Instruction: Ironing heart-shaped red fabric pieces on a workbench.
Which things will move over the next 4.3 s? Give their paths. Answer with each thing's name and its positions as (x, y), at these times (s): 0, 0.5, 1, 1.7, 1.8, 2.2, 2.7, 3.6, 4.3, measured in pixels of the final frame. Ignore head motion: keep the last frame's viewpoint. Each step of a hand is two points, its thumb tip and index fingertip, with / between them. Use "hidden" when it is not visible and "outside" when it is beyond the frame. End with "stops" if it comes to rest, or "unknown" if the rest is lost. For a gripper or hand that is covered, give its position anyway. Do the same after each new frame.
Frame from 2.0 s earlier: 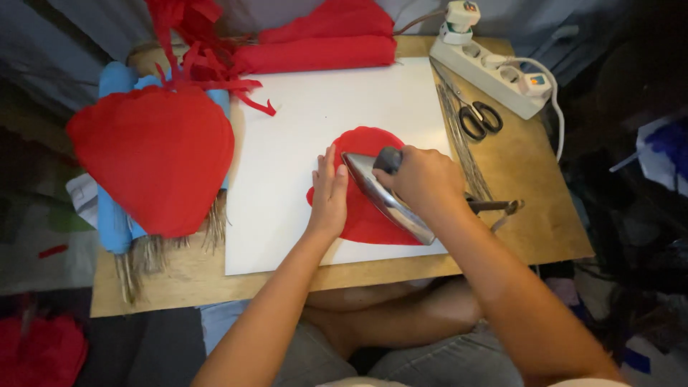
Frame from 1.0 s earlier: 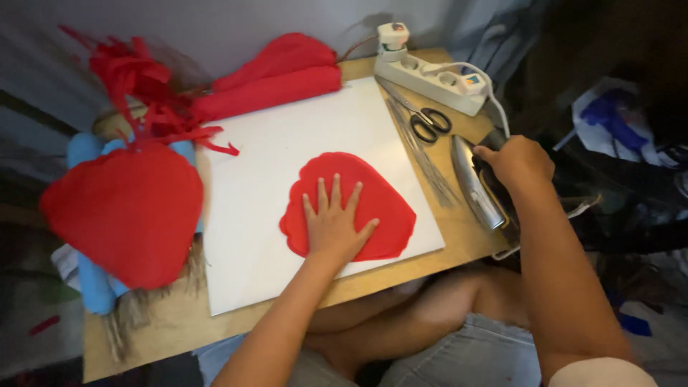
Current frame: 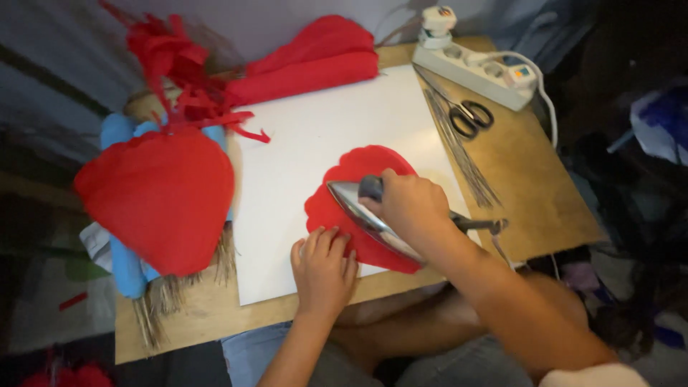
metal clothes iron with black handle: (387, 218) (583, 200) (530, 180) (541, 175) stops
heart-shaped red fabric piece: (365, 211) (371, 208) (369, 209) (371, 206) (371, 204) (370, 207) (367, 204) (290, 229) (224, 195)
left hand: (353, 253)/(348, 238) (368, 242)/(360, 223) (409, 242)/(378, 195) (386, 225)/(367, 187) (371, 224)/(355, 189) (339, 229)/(335, 200) (357, 277)/(382, 263) (173, 199)/(186, 163) (175, 171)/(163, 148)
right hand: (363, 203)/(390, 192) (558, 169)/(603, 170) (525, 143)/(557, 152) (450, 179)/(467, 152) (392, 214)/(401, 193) (410, 281)/(402, 237) (407, 261)/(404, 236) (381, 245)/(377, 218) (381, 240)/(376, 225)

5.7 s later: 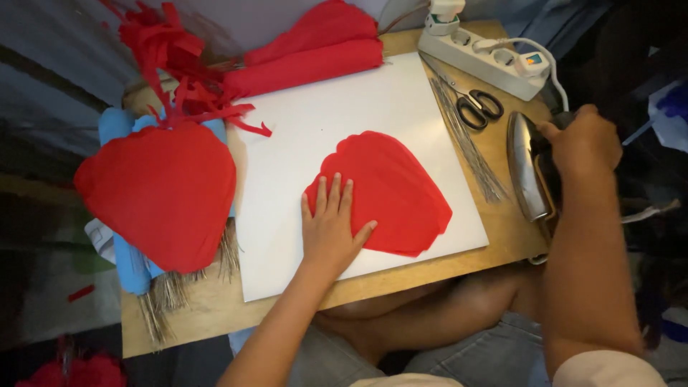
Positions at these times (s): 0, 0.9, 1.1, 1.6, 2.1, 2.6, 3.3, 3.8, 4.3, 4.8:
metal clothes iron with black handle: (540, 170) (387, 196) (385, 187) (388, 186) (389, 180) (383, 180) (394, 180) (440, 166) (394, 184) (601, 201)
left hand: (374, 221)/(349, 180) (368, 232)/(329, 190) (369, 230)/(328, 189) (370, 232)/(328, 190) (371, 234)/(329, 191) (368, 231)/(327, 188) (371, 233)/(331, 191) (363, 223)/(329, 185) (368, 213)/(332, 178) (363, 197)/(346, 157)
right hand: (541, 124)/(579, 123) (362, 175)/(387, 156) (361, 166)/(384, 147) (364, 167)/(388, 146) (379, 170)/(384, 133) (378, 182)/(382, 136) (371, 151)/(401, 139) (424, 135)/(459, 114) (373, 158)/(400, 143) (578, 162)/(630, 159)

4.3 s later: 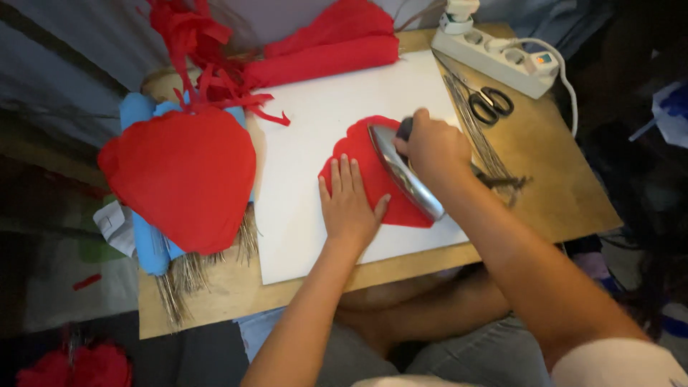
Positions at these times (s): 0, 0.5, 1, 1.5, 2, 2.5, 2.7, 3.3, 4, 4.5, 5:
metal clothes iron with black handle: (415, 170) (619, 187) (568, 175) (560, 165) stops
heart-shaped red fabric piece: (382, 175) (382, 175) (393, 184) (393, 181) (390, 177) (393, 176) (386, 169) (387, 170) (341, 198) (403, 156) (380, 178)
left hand: (388, 198)/(353, 163) (383, 182)/(367, 143) (390, 154)/(405, 137) (383, 126)/(404, 127) (387, 124)/(389, 126) (393, 131)/(403, 115) (409, 191)/(402, 161) (428, 227)/(411, 167) (314, 165)/(313, 154) (345, 142)/(336, 130) (341, 182)/(332, 146)
right hand: (395, 144)/(421, 130) (596, 149)/(646, 147) (551, 141)/(588, 145) (543, 160)/(585, 157) (437, 175)/(442, 158) (432, 176)/(435, 174) (434, 178)/(443, 174) (425, 170)/(435, 175) (421, 165)/(417, 159) (458, 135)/(442, 145) (436, 132)/(452, 107)

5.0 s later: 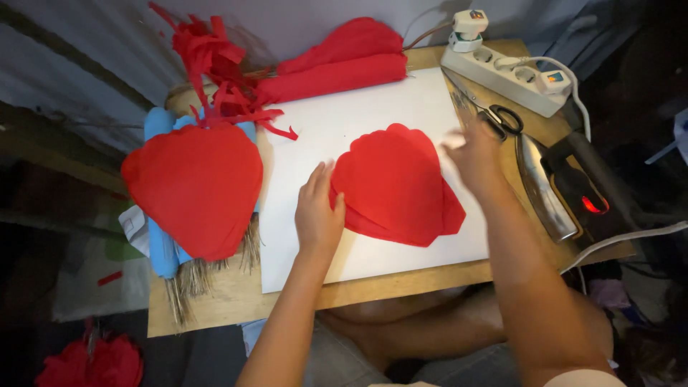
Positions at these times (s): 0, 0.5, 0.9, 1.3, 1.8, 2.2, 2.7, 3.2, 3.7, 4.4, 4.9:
metal clothes iron with black handle: (565, 187) (570, 187) (423, 190) (399, 186) (397, 193) (397, 203) (393, 217) (454, 267) (400, 197) (393, 204) (401, 210)
left hand: (340, 197)/(331, 162) (324, 202)/(325, 177) (314, 113)/(326, 92) (399, 115)/(390, 132) (404, 124)/(381, 135) (411, 133)/(388, 140) (409, 136)/(392, 143) (373, 146)/(381, 130) (365, 234)/(356, 208) (355, 244)/(346, 216) (356, 245)/(347, 217)
right hand: (437, 149)/(454, 125) (555, 150)/(600, 161) (397, 163)/(434, 163) (364, 171)/(393, 161) (366, 186)/(388, 177) (358, 198)/(384, 185) (354, 211)/(383, 201) (423, 273)/(458, 251) (378, 178)/(407, 162) (400, 209)/(396, 171) (390, 209)/(407, 179)

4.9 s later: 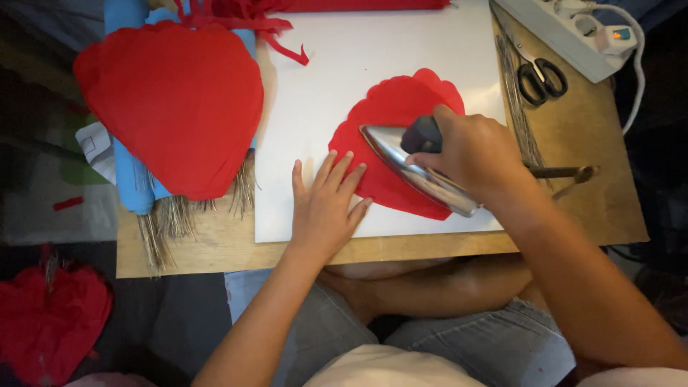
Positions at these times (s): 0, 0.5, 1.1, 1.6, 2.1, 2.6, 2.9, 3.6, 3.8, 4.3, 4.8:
metal clothes iron with black handle: (430, 167) (523, 210) (427, 182) (435, 202) (507, 218) (416, 169) (423, 151) (522, 104) (509, 130) (433, 168) (428, 183)
left hand: (371, 200)/(365, 166) (355, 177)/(359, 162) (380, 111)/(386, 112) (382, 127)/(381, 136) (362, 177)/(370, 137) (384, 193)/(350, 150) (395, 204)/(354, 155) (393, 203)/(353, 154) (401, 191)/(388, 137) (372, 31)/(391, 22) (421, 110)/(388, 124)
right hand: (419, 164)/(443, 131) (514, 200)/(543, 183) (399, 179)/(424, 163) (408, 214)/(432, 188) (488, 202)/(514, 203) (384, 148)/(418, 135) (397, 125)/(431, 112) (505, 65)/(557, 72) (493, 94)/(545, 98) (401, 152)/(436, 136) (401, 193)/(420, 166)

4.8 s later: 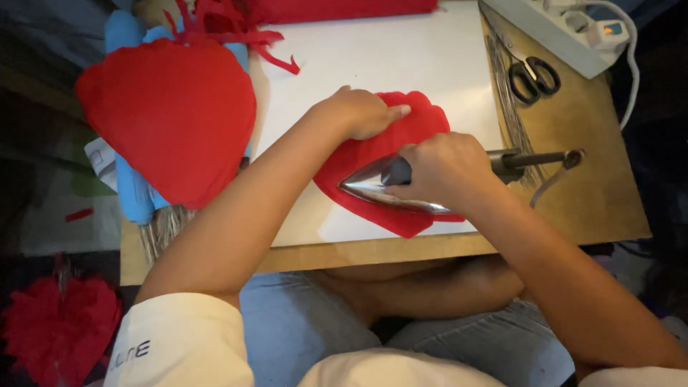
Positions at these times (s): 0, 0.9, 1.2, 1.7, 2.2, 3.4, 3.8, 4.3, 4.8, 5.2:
metal clothes iron with black handle: (419, 183) (431, 208) (484, 245) (435, 194) (622, 156) (616, 158) (614, 158) (612, 158) (624, 158) (624, 158)
heart-shaped red fabric piece: (383, 159) (383, 159) (383, 159) (383, 159) (383, 159) (383, 159) (383, 159) (383, 159) (385, 160) (400, 143)
left hand: (408, 111)/(379, 125) (395, 131)/(389, 118) (377, 156)/(384, 124) (380, 149)/(389, 120) (403, 161)/(407, 118) (419, 184)/(414, 136) (419, 183)/(414, 136) (415, 181)/(421, 134) (355, 208)/(360, 183) (388, 202)/(336, 125)
right hand: (392, 194)/(412, 166) (398, 219)/(428, 193) (458, 260)/(471, 227) (410, 210)/(433, 182) (605, 129)/(647, 143) (600, 145)/(639, 148) (600, 150)/(633, 152) (601, 139)/(663, 124) (414, 236)/(412, 217) (452, 189)/(455, 185)

